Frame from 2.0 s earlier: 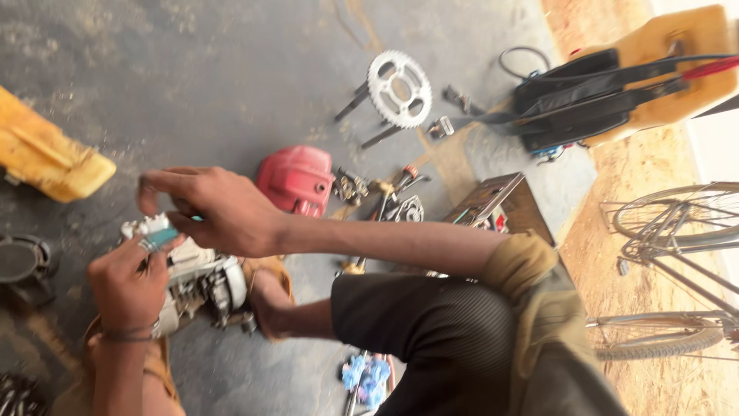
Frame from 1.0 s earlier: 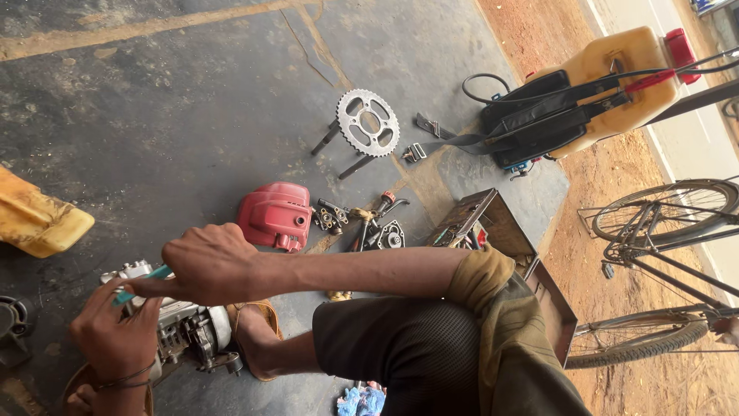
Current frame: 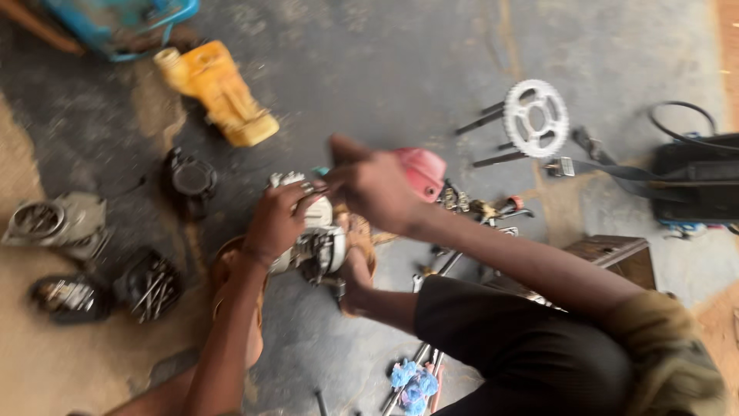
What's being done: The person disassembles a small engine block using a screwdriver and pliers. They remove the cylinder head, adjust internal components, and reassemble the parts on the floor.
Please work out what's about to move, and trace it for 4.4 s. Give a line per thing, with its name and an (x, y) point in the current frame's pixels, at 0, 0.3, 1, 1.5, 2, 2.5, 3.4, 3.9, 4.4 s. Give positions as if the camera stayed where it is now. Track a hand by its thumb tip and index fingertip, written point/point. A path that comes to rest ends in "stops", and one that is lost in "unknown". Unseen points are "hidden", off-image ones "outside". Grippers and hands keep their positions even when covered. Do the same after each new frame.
teal T-handle driver: (322, 176) (329, 188) (330, 187) (323, 183) (320, 188) (318, 191) (312, 196) (323, 204) (315, 205)
left hand: (313, 194)/(318, 189) (320, 198)/(315, 190) (321, 195)/(312, 186) (314, 193)/(311, 185) (324, 197)/(312, 193) (318, 194)/(305, 188) (320, 241)/(302, 182) (307, 237)/(300, 183) (306, 233)/(303, 182)
right hand: (338, 194)/(330, 188) (342, 162)/(331, 153) (326, 204)/(321, 180) (339, 171)/(329, 161) (332, 191)/(317, 194) (325, 179)/(322, 150) (323, 203)/(309, 184) (324, 202)/(314, 191) (315, 220)/(296, 206)

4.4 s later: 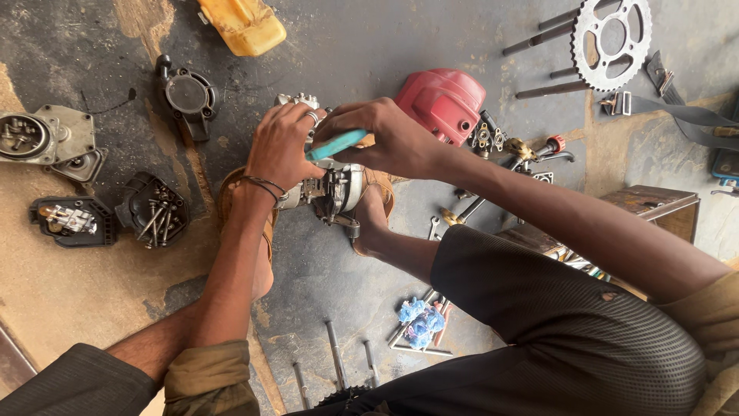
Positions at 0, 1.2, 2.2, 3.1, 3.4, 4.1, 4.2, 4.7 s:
teal T-handle driver: (336, 144) (390, 34) (369, 76) (453, 85) (435, 93) (434, 83) (451, 98) (413, 129)
small engine block: (323, 177) (316, 169) (316, 169) (316, 169) (316, 169) (316, 169) (316, 169) (307, 159)
silver muffler with heat shield: (320, 139) (334, 137) (137, 104) (43, 33) (62, 49) (51, 31) stops
left hand: (324, 173)/(322, 114) (334, 172)/(322, 111) (147, 155)/(108, 38) (92, 77)/(30, 0) (108, 84)/(55, 16) (99, 86)/outside (105, 83)/(27, 8) (304, 184)/(261, 128)
right hand: (335, 163)/(314, 144) (353, 72)/(351, 70) (366, 114)/(364, 113) (352, 161)/(337, 165) (423, 128)/(419, 125) (412, 113)/(402, 105) (421, 125)/(415, 113) (386, 161)/(384, 153)

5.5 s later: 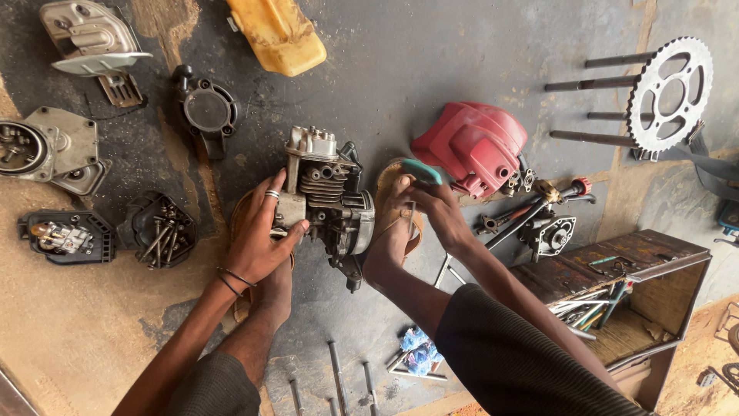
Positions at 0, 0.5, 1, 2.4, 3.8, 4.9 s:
teal T-handle driver: (421, 172) (394, 149) (370, 145) (449, 83) (495, 94) (447, 127)
small engine block: (324, 196) (320, 196) (324, 190) (377, 107) (398, 109) (368, 154)
bent black rubber hose: hidden hidden hidden (332, 66) (362, 74) (192, 68)
left hand: (305, 224)/(280, 171) (310, 192)/(267, 135) (329, 174)/(308, 144) (405, 149)/(346, 72) (417, 160)/(366, 50) (186, 105)/(184, 86)
right hand: (413, 192)/(405, 183) (383, 159)/(368, 156) (364, 155)/(355, 158) (429, 83)/(406, 84) (442, 123)/(463, 77) (382, 178)/(418, 108)

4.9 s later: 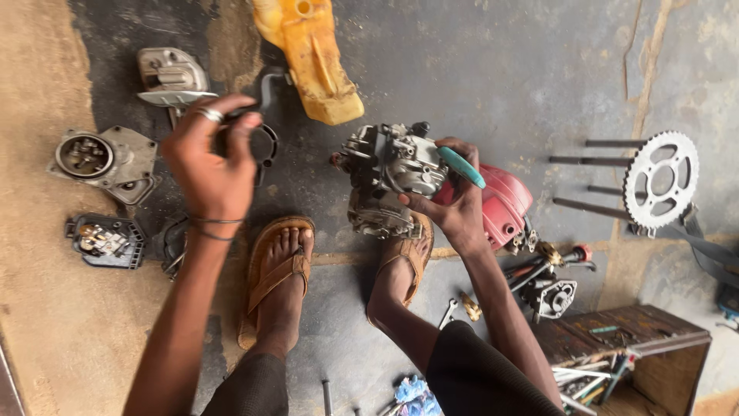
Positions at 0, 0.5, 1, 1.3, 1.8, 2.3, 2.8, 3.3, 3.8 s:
teal T-handle driver: (462, 166) (463, 170) (462, 171) (456, 177) (452, 185) (450, 188) stops
bent black rubber hose: (266, 90) (224, 110) (230, 83) stops
left hand: (252, 118)/(256, 102) (235, 117)/(233, 106) (314, 109)/(313, 108) (364, 149)/(359, 141) (342, 143)/(341, 145) (332, 152)/(334, 152) (310, 144)/(316, 148) (340, 179)/(333, 183) (347, 173)/(345, 173)
right hand: (401, 203)/(438, 148) (401, 207)/(440, 151) (400, 210)/(437, 154) (396, 215)/(431, 158) (392, 217)/(427, 166) (389, 220)/(423, 171) (388, 219)/(420, 175) stops

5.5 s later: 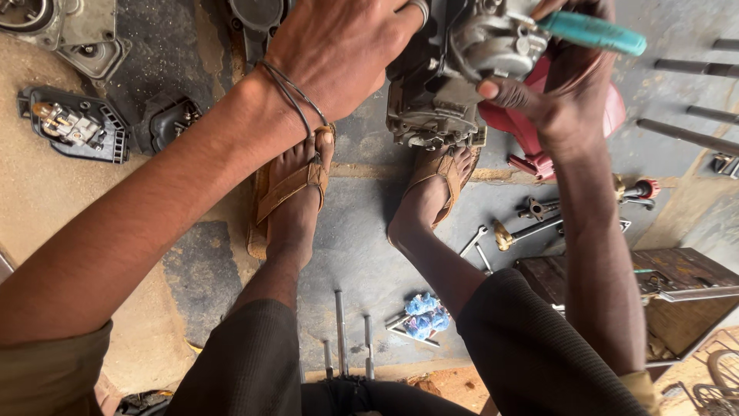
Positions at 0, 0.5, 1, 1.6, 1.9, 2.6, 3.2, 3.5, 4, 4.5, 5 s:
teal T-handle driver: (591, 32) hidden hidden (570, 69) (577, 53) (574, 45) (506, 97) (501, 100) (502, 106) (515, 96) (507, 104)
small engine block: (462, 64) (454, 61) (447, 59) (462, 40) (449, 37) (451, 36) (442, 59) (435, 61) (425, 67) stops

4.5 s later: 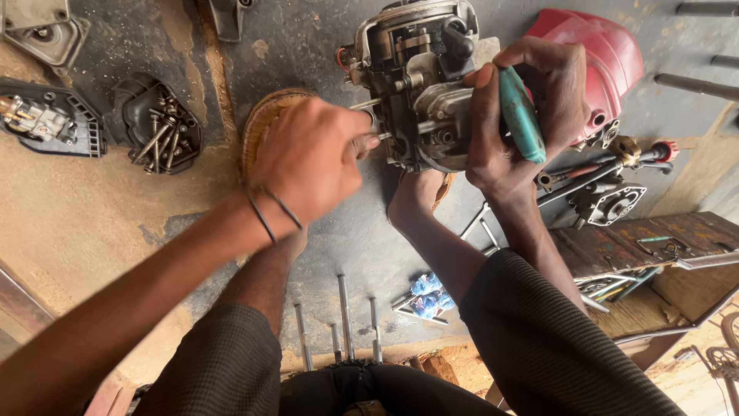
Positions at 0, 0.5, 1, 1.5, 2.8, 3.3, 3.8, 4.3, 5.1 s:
teal T-handle driver: (521, 114) (512, 122) (506, 122) (493, 142) (473, 187) (477, 185) (470, 186) (467, 189) (465, 183)
small engine block: (424, 87) (420, 83) (411, 84) (415, 88) (442, 105) (436, 97) (431, 97) (426, 100) (414, 99)
left hand: (340, 142)/(355, 148) (275, 139)/(284, 139) (349, 113)/(343, 122) (335, 131)/(352, 121) (360, 130)/(386, 120) (369, 144)/(389, 130) (362, 147)/(386, 139) (357, 154)/(377, 145) (356, 153)/(361, 136)
right hand: (491, 66)/(510, 65) (478, 75)/(499, 72) (470, 82)/(490, 80) (461, 104)/(478, 97) (438, 161)/(461, 145) (442, 154)/(464, 139) (434, 158)/(455, 142) (431, 156)/(451, 147) (428, 149)/(446, 147)

